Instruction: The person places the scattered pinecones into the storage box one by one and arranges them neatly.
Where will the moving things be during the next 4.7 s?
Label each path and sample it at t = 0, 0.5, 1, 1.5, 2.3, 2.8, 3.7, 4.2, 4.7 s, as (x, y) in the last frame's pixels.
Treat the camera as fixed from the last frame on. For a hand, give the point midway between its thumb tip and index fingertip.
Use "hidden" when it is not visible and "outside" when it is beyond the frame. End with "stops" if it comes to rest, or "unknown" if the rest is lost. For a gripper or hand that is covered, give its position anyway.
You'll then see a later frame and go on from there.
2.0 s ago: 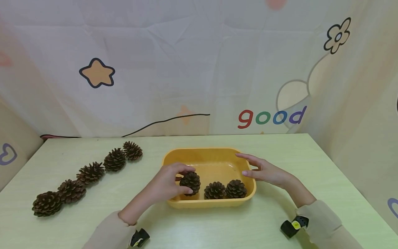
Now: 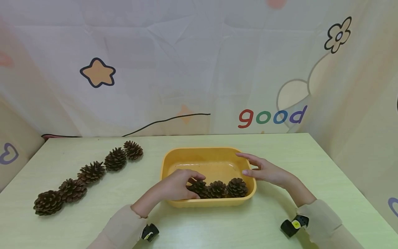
left hand: (204, 184) (201, 178) (185, 173) (163, 172) (116, 172) (86, 177) (58, 185) (60, 189) (61, 190)

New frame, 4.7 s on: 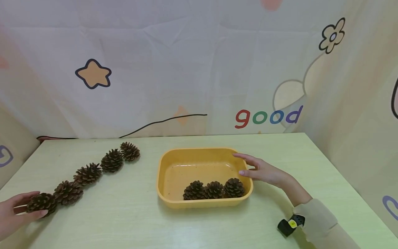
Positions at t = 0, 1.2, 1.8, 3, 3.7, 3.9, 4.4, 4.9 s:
brown pinecone: (42, 205) (51, 197) (83, 188) (146, 176) (169, 176) (172, 177) (174, 180) (174, 186)
left hand: (57, 193) (66, 184) (95, 182) (153, 170) (175, 172) (177, 173) (180, 175) (181, 181)

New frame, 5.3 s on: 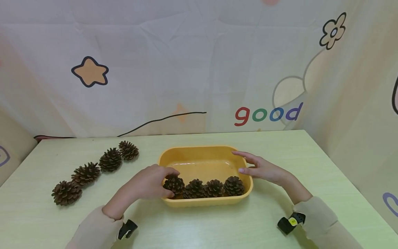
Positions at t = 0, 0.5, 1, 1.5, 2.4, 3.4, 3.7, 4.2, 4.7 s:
left hand: (181, 181) (182, 182) (180, 180) (167, 176) (123, 173) (75, 170) (72, 173) (78, 177) (78, 177)

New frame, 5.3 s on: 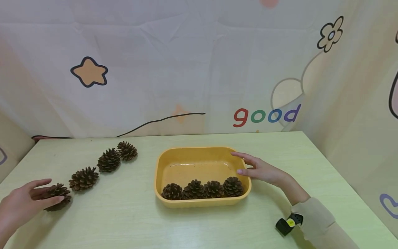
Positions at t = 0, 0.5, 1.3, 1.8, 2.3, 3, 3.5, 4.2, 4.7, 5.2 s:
brown pinecone: (57, 196) (53, 196) (79, 184) (105, 174) (132, 167) (167, 160) (191, 158) (218, 158) (223, 160) (224, 167)
left hand: (68, 181) (67, 180) (89, 174) (115, 164) (140, 157) (172, 154) (195, 152) (221, 152) (225, 155) (225, 161)

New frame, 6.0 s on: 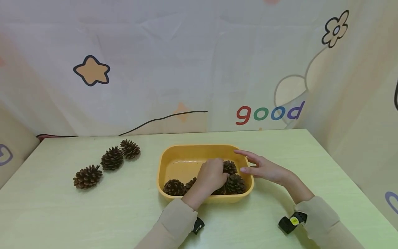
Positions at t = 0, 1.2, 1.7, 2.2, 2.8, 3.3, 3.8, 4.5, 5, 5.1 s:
brown pinecone: (88, 177) (88, 177) (88, 177) (88, 177) (88, 177) (88, 177) (89, 177) (87, 178) (95, 179) (99, 177)
left hand: (227, 170) (211, 159) (174, 162) (136, 164) (101, 162) (99, 165) (102, 168) (98, 171) (106, 172) (108, 172)

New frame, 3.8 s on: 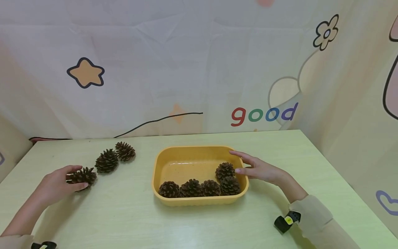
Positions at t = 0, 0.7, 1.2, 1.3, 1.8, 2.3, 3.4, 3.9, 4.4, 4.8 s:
brown pinecone: (82, 179) (80, 180) (88, 181) (92, 180) (115, 174) (134, 168) (182, 161) (194, 160) (204, 162) (205, 165)
left hand: (96, 171) (92, 173) (100, 174) (103, 174) (125, 167) (142, 163) (187, 157) (198, 157) (209, 157) (209, 160)

